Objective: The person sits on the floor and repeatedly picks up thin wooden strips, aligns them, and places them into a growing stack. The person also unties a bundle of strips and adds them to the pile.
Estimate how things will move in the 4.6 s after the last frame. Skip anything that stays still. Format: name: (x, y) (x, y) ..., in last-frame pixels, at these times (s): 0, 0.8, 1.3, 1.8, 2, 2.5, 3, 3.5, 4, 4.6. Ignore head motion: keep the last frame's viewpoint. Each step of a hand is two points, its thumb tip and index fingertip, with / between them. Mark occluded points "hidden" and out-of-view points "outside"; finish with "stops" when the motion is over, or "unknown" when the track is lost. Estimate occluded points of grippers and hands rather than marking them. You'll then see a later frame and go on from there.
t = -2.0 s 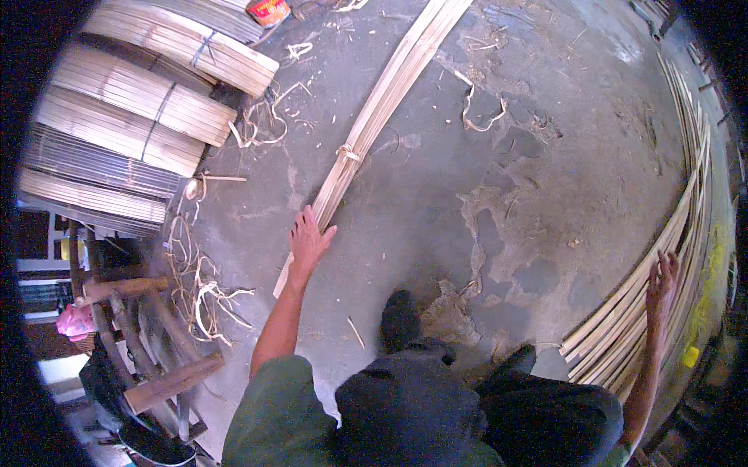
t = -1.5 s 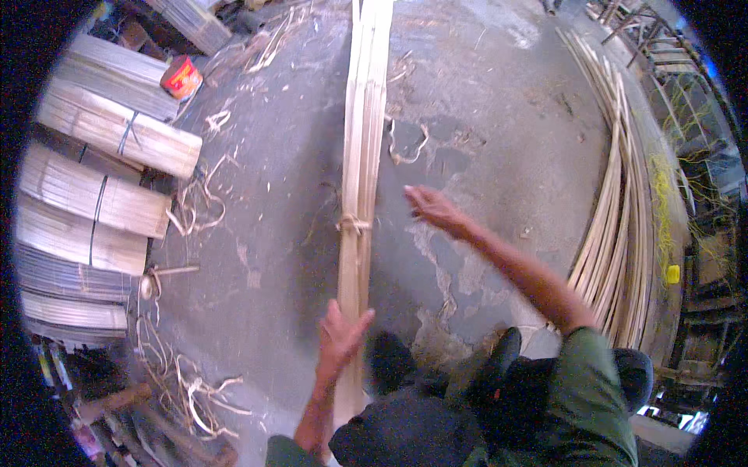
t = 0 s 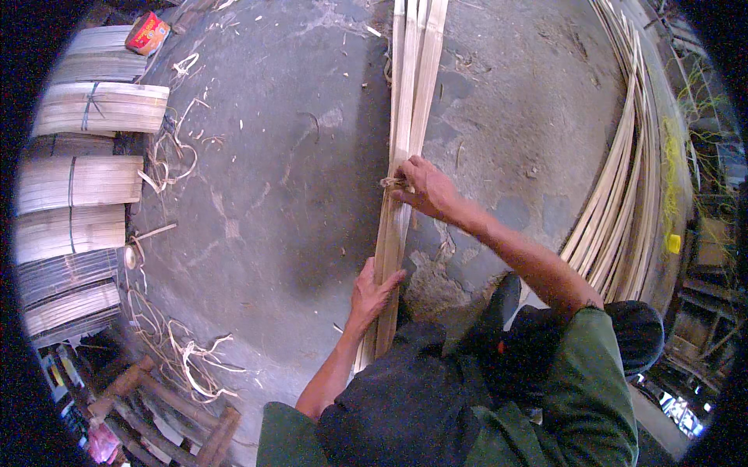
bundle of bamboo strips: (409, 117) (412, 121) (414, 115) (412, 120) (419, 99) (416, 106) (415, 88) (414, 78) (429, 56) (431, 41)
bamboo fibre tie: (395, 183) (397, 192) (399, 187) (387, 193) (397, 179) (400, 177) (393, 178) (347, 106) hidden hidden
left hand: (402, 272)/(386, 261) (408, 274)/(386, 270) (407, 273)/(388, 268) (406, 274)/(386, 268) (408, 273)/(386, 266) (408, 273)/(385, 268) (404, 275)/(385, 270) (398, 275)/(384, 264) (378, 276)/(379, 266) (363, 268)/(361, 256)
right hand: (398, 192)/(402, 176) (405, 199)/(413, 198) (413, 189)/(419, 187) (398, 206)/(392, 198) (399, 147)/(401, 145) (421, 144)/(425, 141) (398, 133)/(392, 147) (360, 142)/(362, 134) (493, 197)/(495, 189) (541, 265)/(547, 265)

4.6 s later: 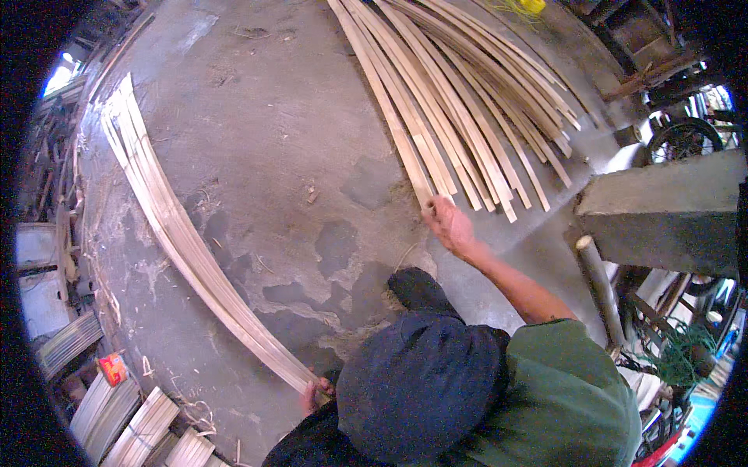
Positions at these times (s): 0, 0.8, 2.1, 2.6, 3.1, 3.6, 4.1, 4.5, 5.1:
bundle of bamboo strips: (178, 239) (172, 260) (208, 152) (237, 180) (239, 160) (288, 108) (327, 115) (299, 96) (282, 134)
left hand: (310, 381)/(311, 368) (325, 381)/(323, 372) (267, 185)/(276, 197) (301, 196)/(332, 197) (327, 197)/(330, 202) (359, 148)/(362, 154) (302, 264)/(306, 260) (283, 322)/(284, 315) (349, 251)/(360, 249)
right hand: (424, 218)/(432, 207) (308, 273)/(307, 261) (331, 235)/(317, 256) (391, 271)/(373, 290) (365, 298)/(367, 271) (392, 236)/(397, 221) (415, 215)/(421, 186) (400, 221)/(402, 190) (380, 268)/(382, 241)

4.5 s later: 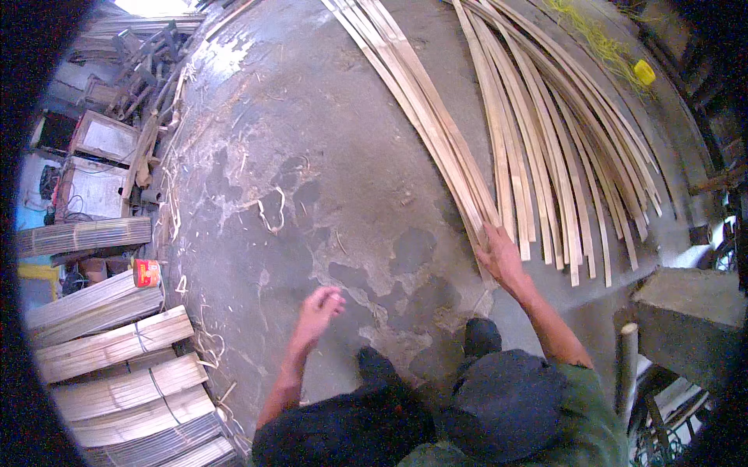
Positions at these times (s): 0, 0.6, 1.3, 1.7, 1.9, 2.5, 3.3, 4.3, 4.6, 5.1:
bundle of bamboo strips: (424, 105) (346, 154) stops
thin bamboo strip: hidden (353, 156) (328, 175) (332, 178) (334, 181) (320, 181) (328, 178) (326, 171) stops
thin bamboo strip: hidden (338, 162) (316, 183) (317, 187) (320, 189) (333, 181) (322, 185) (332, 174) (338, 176) (330, 180)
thin bamboo strip: hidden hidden hidden hidden hidden hidden hidden (412, 149) (398, 156) (400, 156)
left hand: (336, 297)/(339, 292) (422, 258)/(432, 260) (391, 276)/(401, 286) (397, 281)/(399, 284) (399, 285)/(393, 281) (379, 281)/(374, 273) (396, 278)/(384, 267) (422, 270)/(400, 248) (430, 279)/(412, 255) (411, 274)/(403, 261)
right hand: (476, 249)/(487, 222) (444, 283)/(455, 261) (413, 288)/(414, 266) (409, 292)/(410, 271) (411, 291)/(413, 269) (426, 283)/(426, 266) (411, 293)/(411, 267) (457, 262)/(462, 241) (444, 272)/(450, 251) (452, 271)/(455, 250)

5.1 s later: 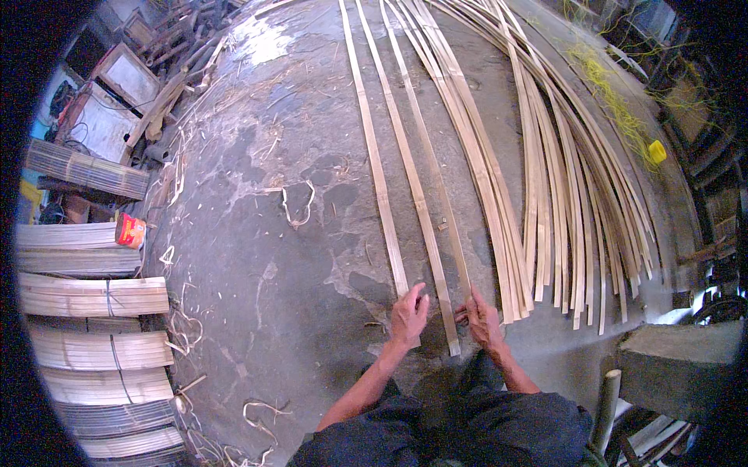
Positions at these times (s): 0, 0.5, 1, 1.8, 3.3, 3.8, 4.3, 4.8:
thin bamboo strip: (441, 183) (434, 182) (413, 182) (418, 194) (415, 185) stops
left hand: (428, 299)/(421, 285) (409, 298)/(395, 274) (410, 300)/(397, 275) (435, 273)/(423, 245) (440, 278)/(432, 250) unknown
right hand: (467, 301)/(472, 282) (463, 304)/(468, 282) (435, 306)/(440, 286) (434, 325)/(439, 297) (452, 299)/(458, 282) (452, 306)/(457, 287) stops

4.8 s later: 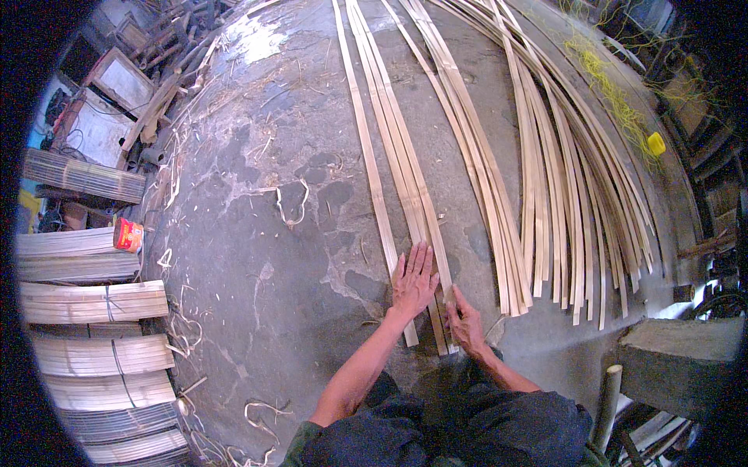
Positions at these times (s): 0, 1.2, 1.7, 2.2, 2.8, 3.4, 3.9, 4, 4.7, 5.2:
thin bamboo strip: (373, 174) (373, 174) (373, 174) (373, 174) (365, 179) (356, 184) stops
thin bamboo strip: (421, 180) (382, 176) (385, 178) (386, 177) (371, 179) stops
thin bamboo strip: hidden hidden hidden hidden hidden hidden (482, 176) (486, 176) (466, 179) (429, 181)
left hand: (437, 276)/(429, 247) (412, 262)/(396, 248) (418, 270)/(400, 253) (418, 269)/(401, 254) (407, 264)/(387, 251) (381, 274)/(362, 257) (444, 292)/(435, 264) stops
right hand: (449, 306)/(456, 287) (416, 313)/(420, 292) (414, 324)/(425, 297) (416, 325)/(425, 298) (411, 326)/(415, 298) (489, 278)/(502, 262) (499, 280)/(509, 263) (499, 282)/(509, 263) (481, 293)/(492, 274) (459, 301)/(465, 285)

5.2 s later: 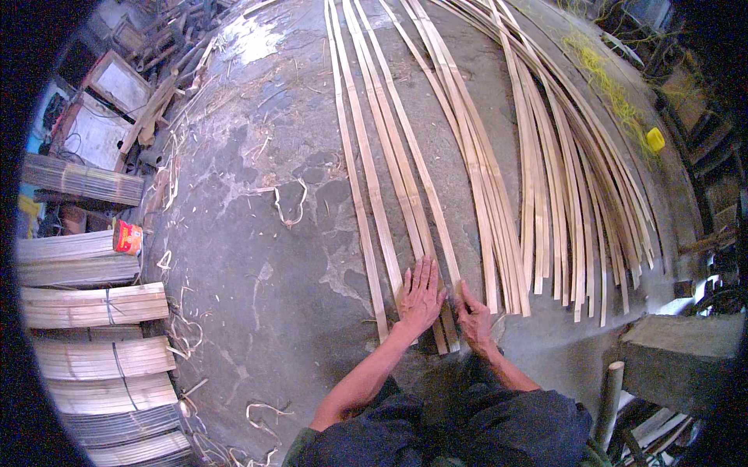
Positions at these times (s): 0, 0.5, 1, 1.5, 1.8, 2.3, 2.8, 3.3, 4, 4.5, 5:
thin bamboo strip: (353, 176) (353, 176) (353, 176) (353, 176) (353, 176) (353, 176) (353, 176) (353, 176) (351, 185) (347, 189) (343, 193)
thin bamboo strip: (427, 179) (425, 180) (395, 179) (386, 180) (390, 184) (392, 193) (390, 184) (389, 182) (393, 179) (388, 184) (371, 188)
left hand: (443, 291)/(433, 262) (439, 290)/(431, 263) (419, 261)/(409, 248) (415, 272)/(399, 255) (421, 274)/(400, 255) (423, 281)/(399, 259) (420, 275)/(402, 254) (415, 268)/(406, 271) (386, 277)/(369, 261) (376, 260)/(373, 264) (370, 269)/(368, 267)
right hand: (458, 299)/(464, 283) (457, 310)/(464, 291) (424, 310)/(429, 288) (418, 322)/(424, 294) (422, 320)/(427, 293) (422, 324)/(424, 297) (424, 329)/(423, 299) (423, 326)/(421, 303) (422, 318)/(431, 292) (415, 313)/(419, 286) (390, 320)/(395, 294)

